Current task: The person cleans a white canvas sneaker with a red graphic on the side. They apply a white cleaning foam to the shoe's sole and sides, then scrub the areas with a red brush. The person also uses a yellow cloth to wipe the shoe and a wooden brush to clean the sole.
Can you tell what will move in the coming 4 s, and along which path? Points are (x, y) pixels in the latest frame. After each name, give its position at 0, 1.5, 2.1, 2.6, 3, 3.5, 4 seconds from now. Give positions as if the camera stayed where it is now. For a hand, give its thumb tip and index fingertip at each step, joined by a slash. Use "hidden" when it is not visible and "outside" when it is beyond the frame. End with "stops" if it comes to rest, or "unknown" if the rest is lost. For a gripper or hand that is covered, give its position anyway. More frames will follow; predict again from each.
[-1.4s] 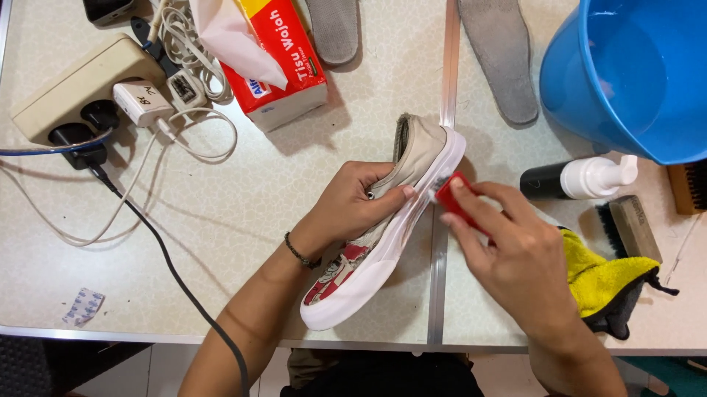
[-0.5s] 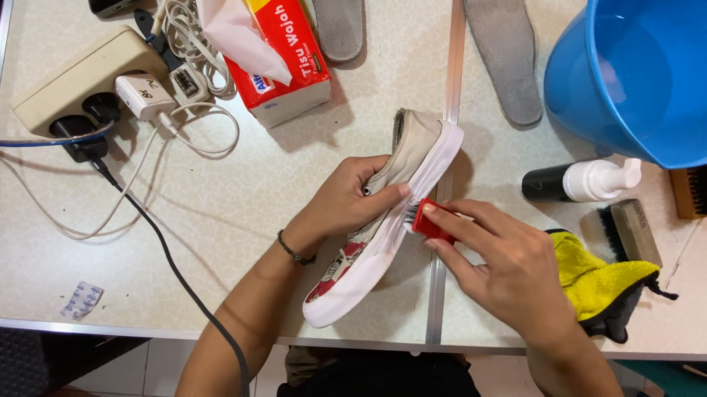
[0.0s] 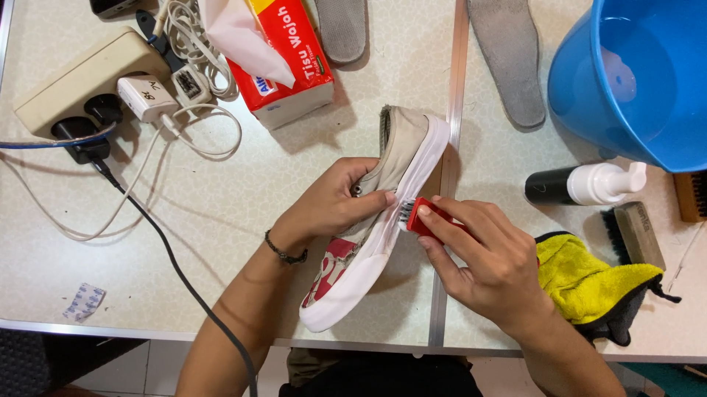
white canvas sneaker with red graphic: (377, 221) (385, 224) (385, 223) (387, 227) (386, 225) (390, 222) (397, 223)
red scrub brush: (439, 224) (447, 246) (441, 245) (434, 262) (454, 235) (437, 252) (470, 223)
left hand: (397, 194)/(392, 200) (411, 185)/(383, 208) (414, 186)/(386, 210) (419, 191)/(390, 214) (416, 188)/(389, 213) (413, 185)/(393, 208) (420, 183)/(399, 204)
right hand: (422, 235)/(421, 212) (426, 252)/(419, 241) (423, 253)/(414, 250) (413, 268)/(406, 263) (431, 246)/(423, 239) (426, 248)/(430, 237) (454, 230)/(456, 208)

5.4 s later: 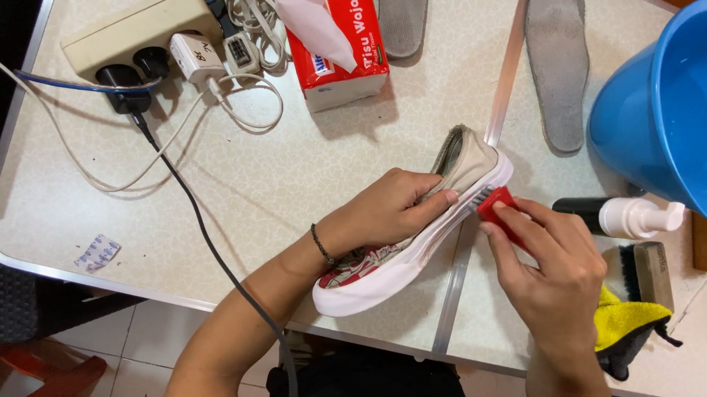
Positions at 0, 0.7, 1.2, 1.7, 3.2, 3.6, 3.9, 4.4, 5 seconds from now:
red scrub brush: (508, 218) (501, 223) (478, 245) (481, 244) (510, 218) (511, 228) (514, 223) (493, 233) (482, 252)
right hand: (470, 242)/(485, 219) (470, 239)/(484, 217) (454, 264)/(463, 243) (460, 255)/(470, 234) (476, 233)/(487, 216) (477, 232)/(486, 209) (481, 238)/(492, 217) (467, 253)/(475, 232) (459, 266)/(466, 243)

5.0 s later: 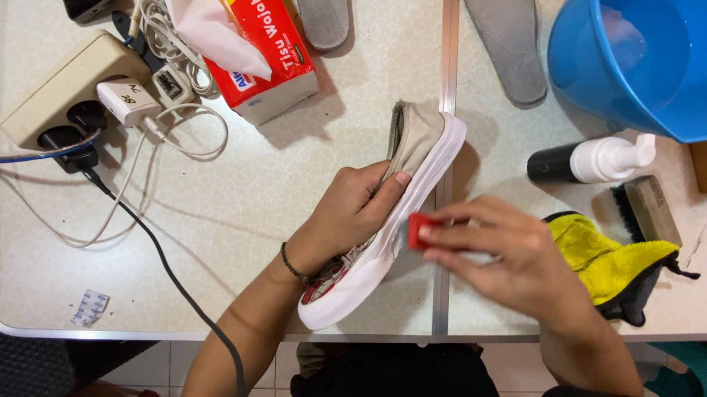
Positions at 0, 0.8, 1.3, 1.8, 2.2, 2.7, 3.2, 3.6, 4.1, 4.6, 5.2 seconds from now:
red scrub brush: (442, 235) (446, 221) (462, 190) (436, 244) (443, 222) (443, 233) (440, 243) (456, 233) (442, 251) (442, 260) (443, 248)
left hand: (404, 175)/(375, 203) (402, 174)/(377, 202) (404, 172)/(378, 200) (404, 173)/(376, 200) (404, 174)/(377, 201) (407, 173)/(380, 201) (408, 174)/(381, 203) (414, 177)/(387, 206) stops
right hand: (424, 253)/(423, 230) (428, 238)/(430, 211) (434, 226)/(438, 202) (423, 260)/(421, 236) (426, 243)/(428, 218) (420, 250)/(419, 230) (420, 255)/(412, 241) (430, 250)/(426, 239) (416, 264)/(411, 260) (420, 267)/(413, 259) (421, 264)/(420, 250)

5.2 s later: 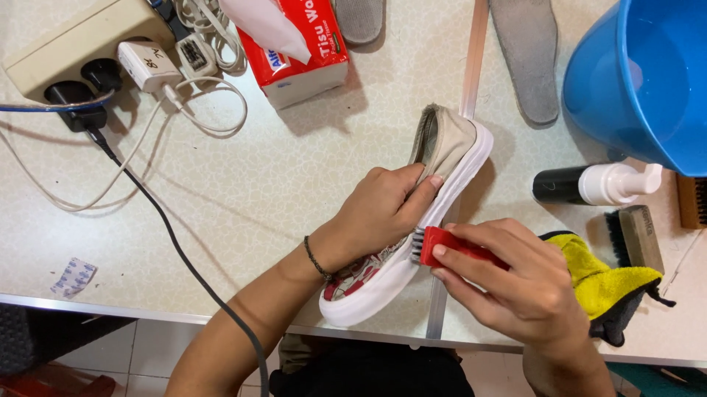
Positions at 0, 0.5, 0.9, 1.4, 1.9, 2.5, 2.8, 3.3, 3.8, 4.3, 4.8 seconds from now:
white canvas sneaker with red graphic: (409, 218) (411, 222) (399, 216) (387, 218) (386, 218) (391, 217) stops
red scrub brush: (464, 251) (467, 250) (452, 245) (453, 234) (439, 263) (446, 265) (453, 252) (458, 240) (453, 251) (461, 236) (443, 265)
left hand: (437, 180)/(410, 206) (439, 181)/(410, 208) (422, 172)/(387, 198) (412, 208)/(412, 201) (414, 205)/(422, 184) (411, 208)/(421, 195) (410, 205)/(416, 193) (413, 207)/(415, 197) (415, 208)/(418, 197) (422, 211)/(423, 202) (418, 206)/(425, 195)
right hand: (438, 265)/(441, 251) (441, 266)/(443, 249) (423, 259)/(427, 245) (425, 247)/(431, 237) (417, 268)/(419, 255) (425, 274)/(429, 258) (435, 257)/(436, 245) (431, 254)/(439, 239) (429, 257)/(439, 241) (432, 253)/(439, 239) (422, 266)/(429, 253)

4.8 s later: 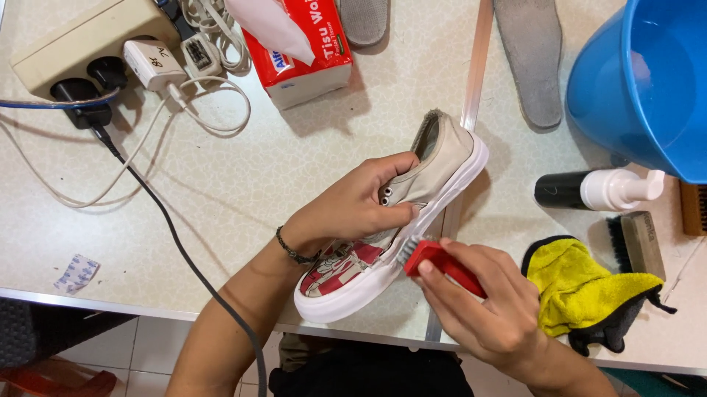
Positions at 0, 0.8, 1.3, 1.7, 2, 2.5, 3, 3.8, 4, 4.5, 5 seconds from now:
red scrub brush: (444, 268) (462, 239) (489, 199) (480, 218) (484, 203) (449, 263) (481, 215) (454, 252) (487, 206) (448, 264) (489, 203)
right hand: (422, 269)/(430, 256) (439, 249)/(449, 235) (463, 217)/(475, 202) (453, 235)/(464, 220) (453, 225)/(466, 211) (431, 264)/(437, 254) (448, 242)/(457, 226) (437, 260)/(442, 241) (451, 238)/(464, 218) (434, 276)/(438, 255) (457, 233)/(468, 217)

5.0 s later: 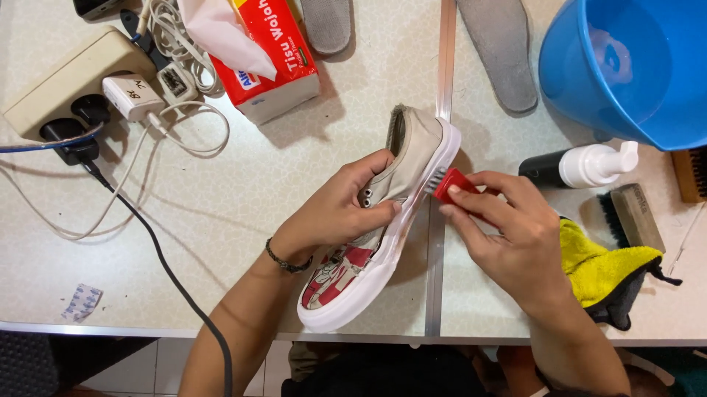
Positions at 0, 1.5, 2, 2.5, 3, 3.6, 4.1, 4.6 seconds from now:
red scrub brush: (463, 192) (447, 225) (435, 248) (457, 212) (437, 243) (461, 196) (441, 244) (458, 195)
right hand: (436, 225)/(444, 208) (425, 252)/(429, 235) (419, 263)/(424, 244) (426, 247)/(430, 221) (424, 255)/(427, 238) (437, 220)/(446, 203) (426, 258)/(429, 240) (432, 224)/(439, 205)

